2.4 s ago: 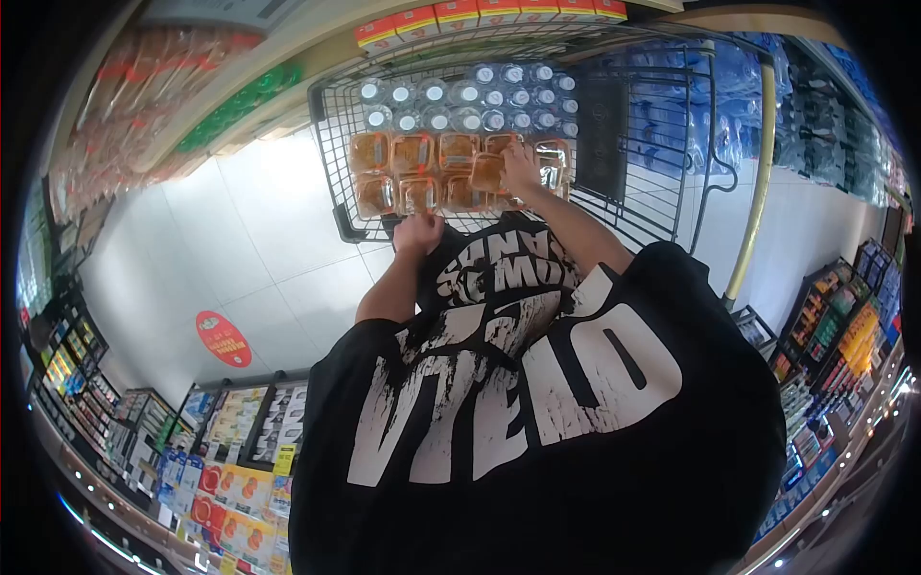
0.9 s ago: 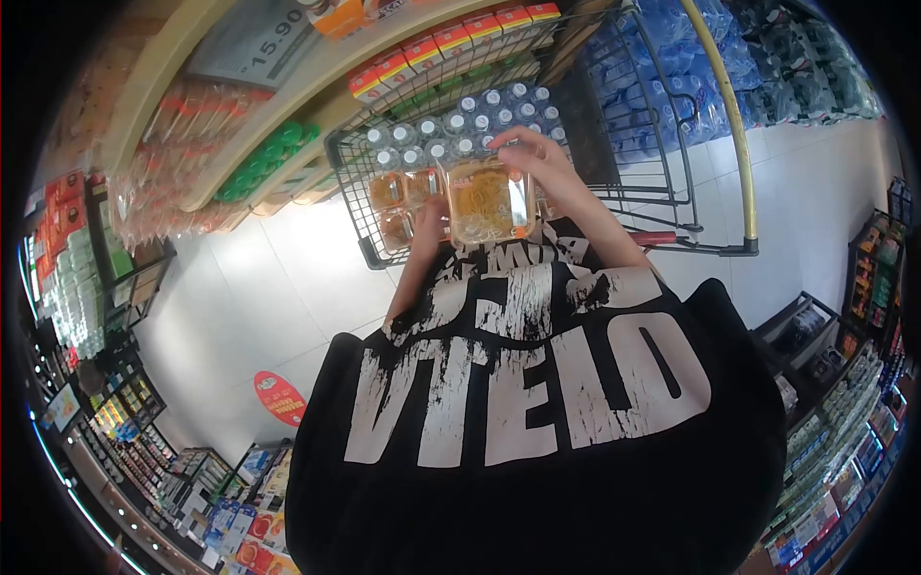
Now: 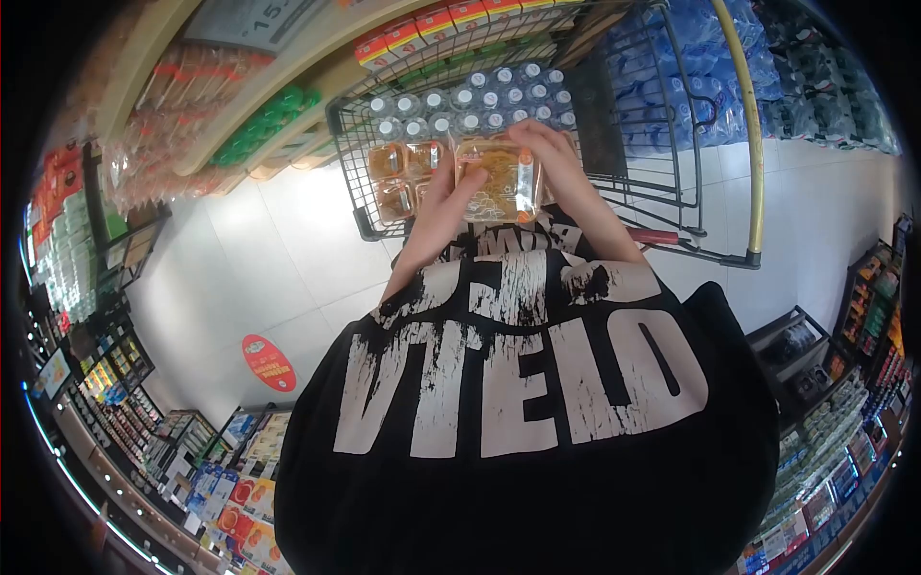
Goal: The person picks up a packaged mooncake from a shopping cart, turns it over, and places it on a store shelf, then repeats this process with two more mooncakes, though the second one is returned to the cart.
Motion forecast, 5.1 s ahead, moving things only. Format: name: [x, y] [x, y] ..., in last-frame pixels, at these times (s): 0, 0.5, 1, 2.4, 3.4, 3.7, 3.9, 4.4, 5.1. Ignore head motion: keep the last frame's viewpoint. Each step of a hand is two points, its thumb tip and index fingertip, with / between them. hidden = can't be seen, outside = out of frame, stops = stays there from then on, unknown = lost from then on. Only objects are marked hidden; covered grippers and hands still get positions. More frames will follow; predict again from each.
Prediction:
packaged mooncake in clear wrapper: [497, 181] [507, 180] [504, 177] [454, 182] [467, 181] [479, 181] [478, 186] [507, 177] [518, 153]
left hand: [481, 167]/[469, 147] [492, 164]/[482, 148] [474, 157]/[476, 157] [496, 165]/[498, 198] [511, 183]/[516, 189] [488, 200]/[507, 186] [505, 176]/[525, 167] [479, 140]/[509, 141] [494, 167]/[482, 151]
right hand: [514, 132]/[505, 138] [528, 126]/[518, 139] [537, 114]/[513, 126] [528, 163]/[515, 137] [541, 165]/[529, 144] [521, 195]/[497, 136] [497, 227]/[479, 144] [519, 209]/[497, 147] [543, 177]/[547, 97]

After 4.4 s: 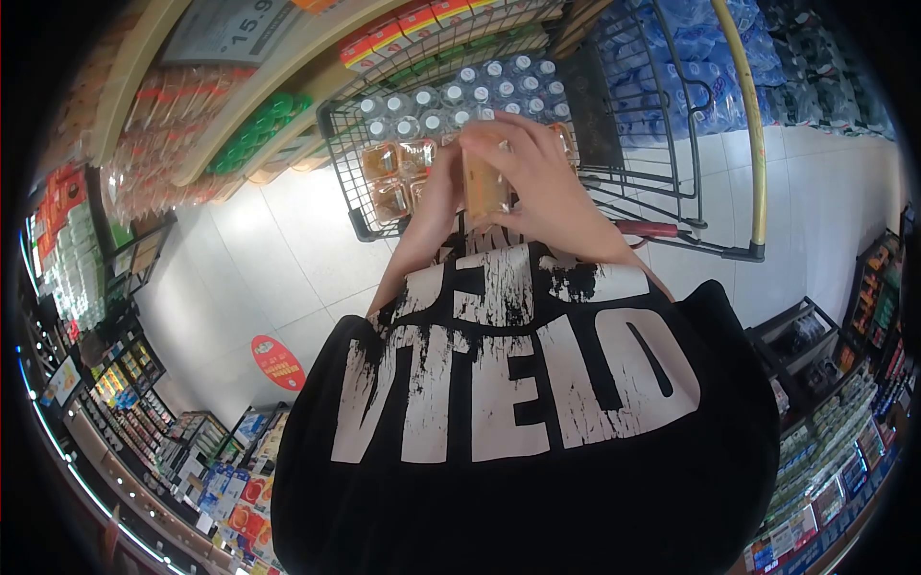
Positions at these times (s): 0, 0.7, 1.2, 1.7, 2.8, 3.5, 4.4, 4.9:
packaged mooncake in clear wrapper: [484, 175] [493, 150] [553, 174] [559, 174] [479, 176] [466, 135] hidden hidden
left hand: [455, 139]/[488, 137] [470, 165]/[459, 150] [545, 230]/[565, 172] [549, 229]/[559, 153] [446, 185]/[459, 156] [414, 115]/[453, 103] [437, 133]/[471, 129] [420, 142]/[450, 136]
right hand: [497, 208]/[465, 146] [516, 174]/[519, 90] [532, 130]/[493, 141] [549, 128]/[507, 132] [527, 125]/[510, 107] [520, 133]/[521, 89] unknown

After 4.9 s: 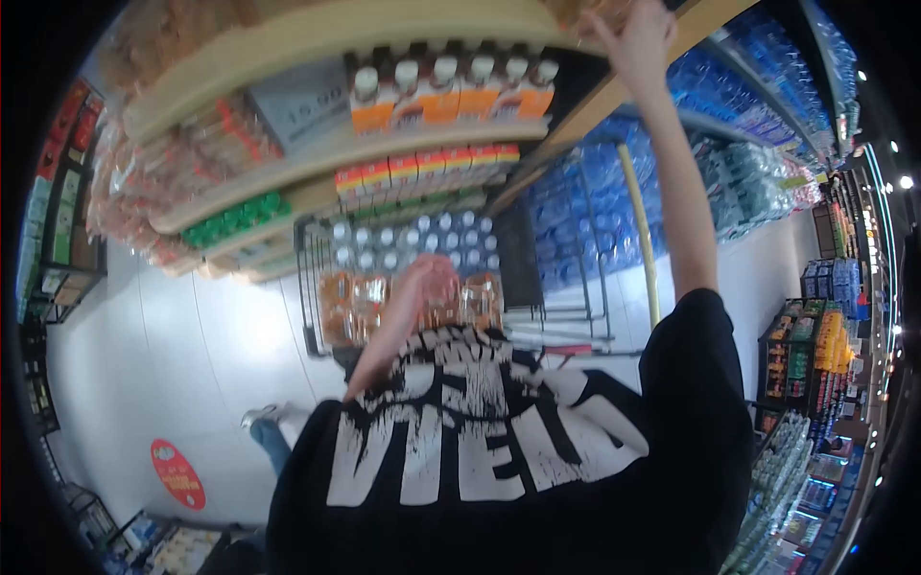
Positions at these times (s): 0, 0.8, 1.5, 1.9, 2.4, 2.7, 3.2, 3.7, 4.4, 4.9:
packaged mooncake in clear wrapper: [479, 299] [478, 298] [478, 298] [454, 259] [465, 283] [460, 286] [464, 284] [461, 283] [459, 284] [462, 306]
left hand: [428, 263]/[446, 263] [369, 314]/[377, 315] [389, 294]/[397, 298] [398, 258]/[409, 261] [428, 276]/[431, 266] [425, 281]/[430, 270] [431, 279]/[434, 263] [427, 280]/[431, 263] [425, 277]/[425, 260] [462, 231]/[466, 241]
right hand: [599, 10]/outside [485, 309]/[484, 280] [479, 295]/[489, 288] [479, 244]/[479, 238] [491, 256]/[486, 251] [489, 260]/[484, 250] [493, 258]/[489, 249] [493, 258]/[488, 249] [498, 256]/[485, 253] [485, 355]/[453, 300]

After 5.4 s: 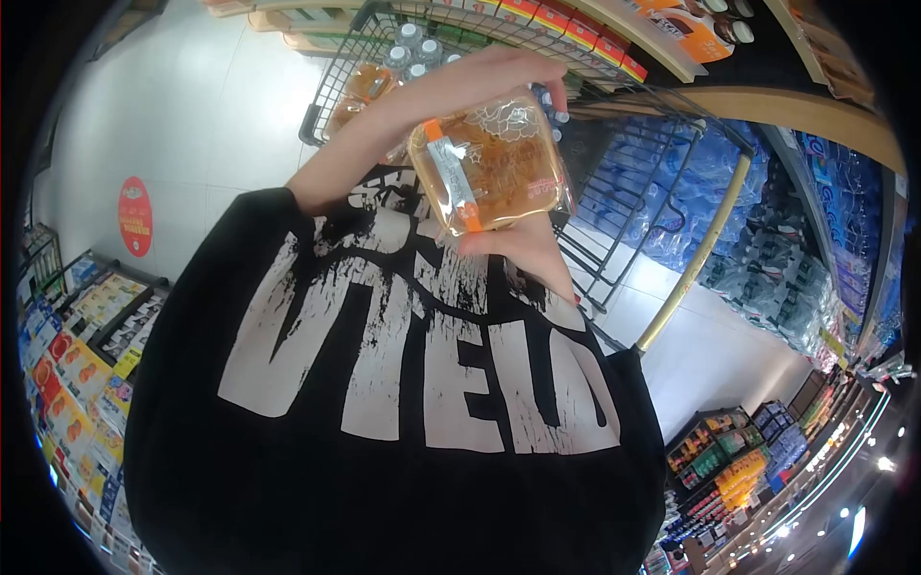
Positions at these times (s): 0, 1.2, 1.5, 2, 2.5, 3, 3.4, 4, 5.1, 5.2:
packaged mooncake in clear wrapper: [489, 164] [505, 151] [526, 150] [537, 150] [511, 163] [506, 152] [542, 146] [523, 139] [531, 128] [530, 124]
left hand: [564, 74]/[557, 109] outside unknown
right hand: [451, 253]/[464, 173] [460, 243]/[480, 163] [479, 224]/[484, 183] [489, 217]/[492, 178] [470, 249]/[477, 189] [462, 236]/[474, 185] [493, 219]/[510, 160] [474, 206]/[479, 167] [482, 194]/[486, 155] [482, 193]/[485, 154]

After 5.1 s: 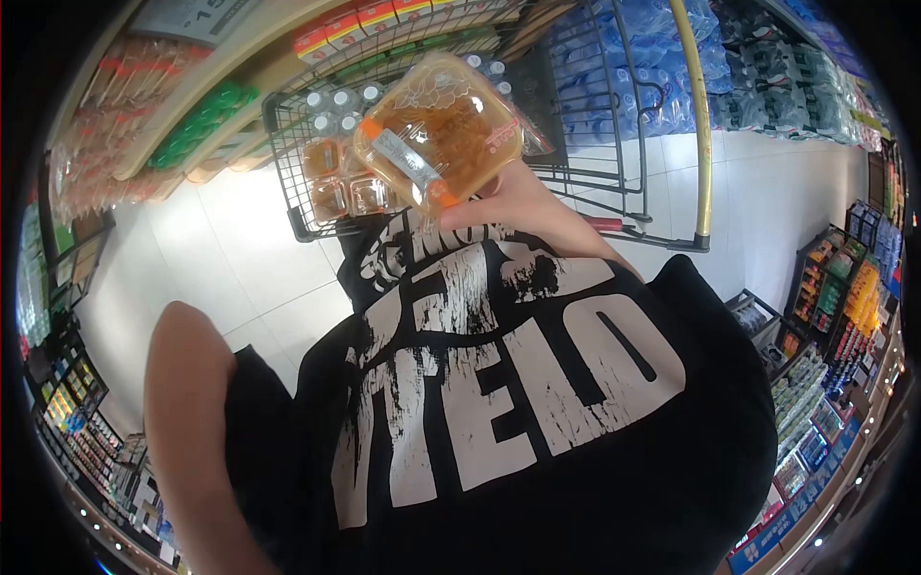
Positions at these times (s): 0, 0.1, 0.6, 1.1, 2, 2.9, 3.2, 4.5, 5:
packaged mooncake in clear wrapper: [439, 134] [435, 132] [468, 139] [456, 150] [455, 148] [440, 148] [438, 142] [415, 116] [411, 53]
left hand: outside outside [384, 173]/[391, 137] [381, 170]/[388, 135] [382, 165]/[394, 141] [357, 165]/[378, 142] [355, 152]/[378, 144] [339, 111]/[363, 99] [321, 24]/[345, 5]
right hand: [438, 223]/[423, 183] [436, 223]/[421, 183] [455, 240]/[442, 162] [465, 242]/[452, 163] [479, 222]/[459, 152] [451, 218]/[441, 150] [443, 207]/[443, 137] [459, 107]/[448, 63] [453, 89]/outside

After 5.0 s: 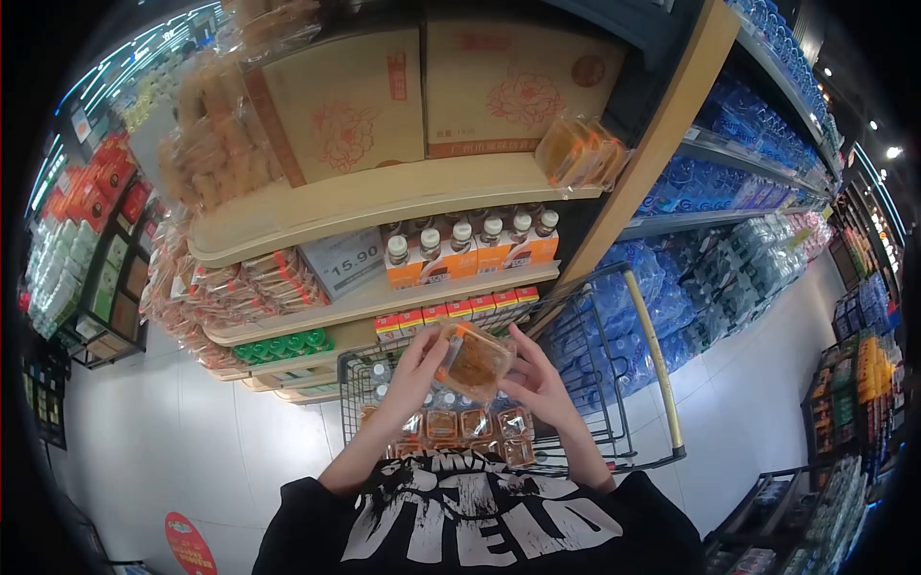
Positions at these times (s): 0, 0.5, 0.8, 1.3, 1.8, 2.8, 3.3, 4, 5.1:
packaged mooncake in clear wrapper: [473, 361] [546, 227] [554, 147] [550, 150] [543, 149] [544, 148] [559, 151] [556, 149] [538, 157]
left hand: [442, 341]/[449, 330] [439, 267]/[446, 234] [429, 290]/[447, 286] [434, 390]/[449, 396] [417, 430]/[425, 436] [489, 486]/[487, 480] [444, 449]/[448, 443] [412, 424]/[420, 423] [422, 415]/[433, 416]
right hand: [502, 386]/[508, 334] [562, 263]/[572, 224] [559, 164]/[562, 134] [560, 174]/[561, 143] [505, 381]/[510, 351] [593, 206]/[601, 176] [551, 187]/[559, 171] [535, 173]/[539, 154] [548, 165]/[545, 149]

